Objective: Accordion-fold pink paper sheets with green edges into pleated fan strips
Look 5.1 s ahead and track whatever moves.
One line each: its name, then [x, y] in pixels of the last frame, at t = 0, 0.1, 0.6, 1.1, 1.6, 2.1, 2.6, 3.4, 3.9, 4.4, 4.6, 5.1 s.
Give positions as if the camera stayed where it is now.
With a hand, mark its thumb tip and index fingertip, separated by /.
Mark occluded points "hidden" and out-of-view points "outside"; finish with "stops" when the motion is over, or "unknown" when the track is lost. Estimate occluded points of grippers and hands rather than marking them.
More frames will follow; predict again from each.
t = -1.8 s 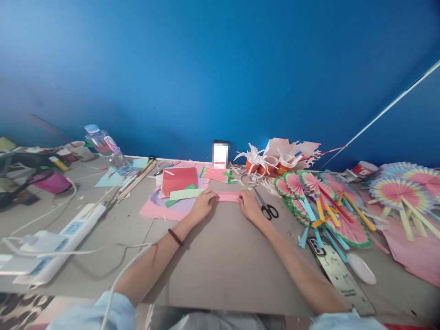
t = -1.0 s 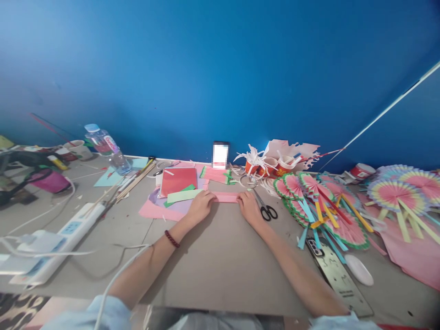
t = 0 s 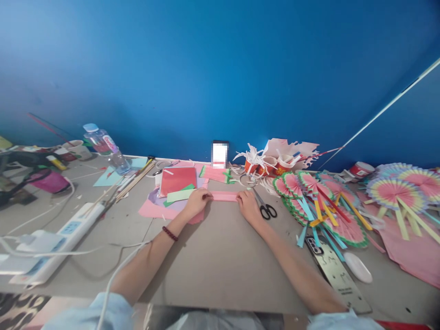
pink paper sheet with green edges: [224, 195] [224, 195] [224, 196] [224, 196] [224, 196] [224, 195] [224, 195] [226, 196] [226, 197] [227, 202] [227, 203] [227, 206]
left hand: [212, 196]/[213, 199] [212, 196]/[213, 200] [210, 200]/[213, 204] [209, 200]/[211, 202] [208, 203]/[210, 203] [211, 209]/[213, 208] [211, 199]/[212, 202] [212, 196]/[215, 197] [210, 195]/[213, 198] [222, 205]/[225, 202] [222, 205]/[225, 203] [223, 207]/[225, 207]
right hand: [239, 198]/[236, 200] [239, 198]/[236, 200] [239, 198]/[236, 200] [239, 198]/[236, 199] [240, 201]/[236, 202] [236, 210]/[235, 201] [238, 204]/[238, 205] [240, 197]/[237, 198] [241, 196]/[240, 198] [237, 204]/[233, 203] [236, 204]/[232, 204] [232, 206]/[230, 207]

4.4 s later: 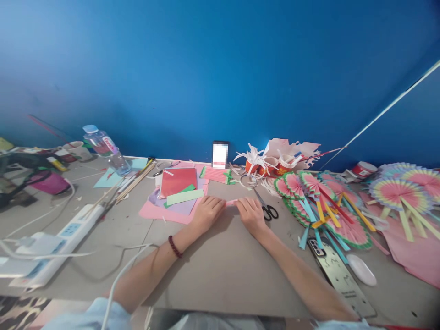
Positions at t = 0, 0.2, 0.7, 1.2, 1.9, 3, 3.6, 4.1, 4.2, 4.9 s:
pink paper sheet with green edges: [228, 204] [228, 204] [228, 207] [228, 208] [228, 207] [229, 207] [229, 210] [230, 210] [230, 210] [229, 215]
right hand: [237, 205]/[233, 204] [237, 206]/[233, 205] [232, 208]/[231, 208] [236, 204]/[235, 209] [236, 204]/[235, 207] [236, 205]/[235, 208] [232, 208]/[232, 211] stops

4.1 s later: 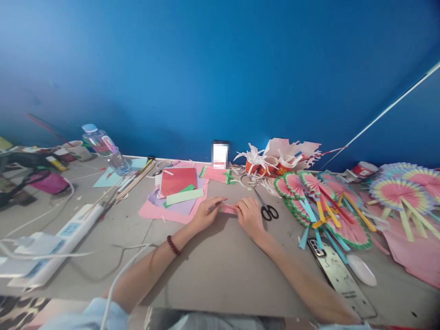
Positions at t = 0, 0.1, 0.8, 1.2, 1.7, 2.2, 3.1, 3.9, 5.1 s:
pink paper sheet with green edges: [230, 210] [230, 210] [229, 215] [229, 216] [229, 215] [229, 215] [228, 207] [226, 203] [231, 193]
left hand: [222, 205]/[228, 201] [222, 205]/[228, 202] [222, 203]/[224, 203] [223, 205]/[223, 204] [224, 204]/[223, 201] [223, 205]/[223, 205] [213, 196]/[212, 193] [211, 192]/[210, 186] [218, 201]/[219, 203]
right hand: [235, 205]/[235, 211] [235, 206]/[234, 211] [233, 208]/[231, 212] [233, 209]/[231, 213] [231, 209]/[227, 209] [232, 208]/[229, 211] [237, 203]/[236, 206] [240, 200]/[238, 199] [238, 209]/[228, 200]

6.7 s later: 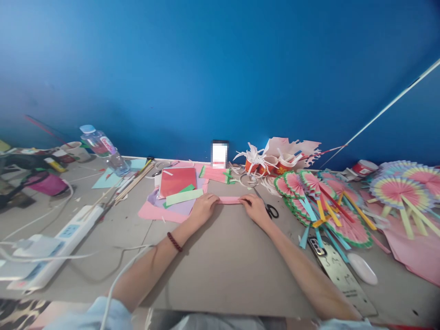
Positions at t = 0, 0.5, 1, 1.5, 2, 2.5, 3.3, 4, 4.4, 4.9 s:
right hand: [242, 200]/[239, 202] [242, 200]/[239, 202] [241, 198]/[239, 201] [241, 199]/[239, 201] [241, 200]/[239, 202] [241, 201]/[238, 203] [239, 207]/[238, 206] stops

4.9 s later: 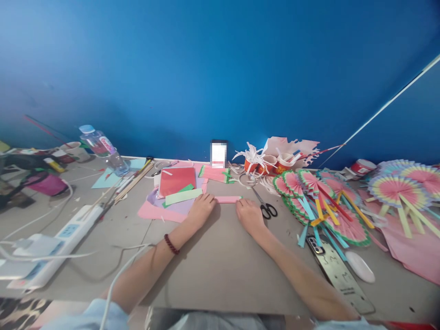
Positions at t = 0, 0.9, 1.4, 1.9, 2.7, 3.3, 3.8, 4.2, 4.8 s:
left hand: [212, 204]/[216, 204] [215, 201]/[216, 203] [214, 199]/[216, 203] [214, 199]/[216, 203] [214, 199]/[216, 203] [214, 199]/[216, 203] [215, 199]/[216, 203] [215, 201]/[217, 203] [222, 214]/[223, 204]

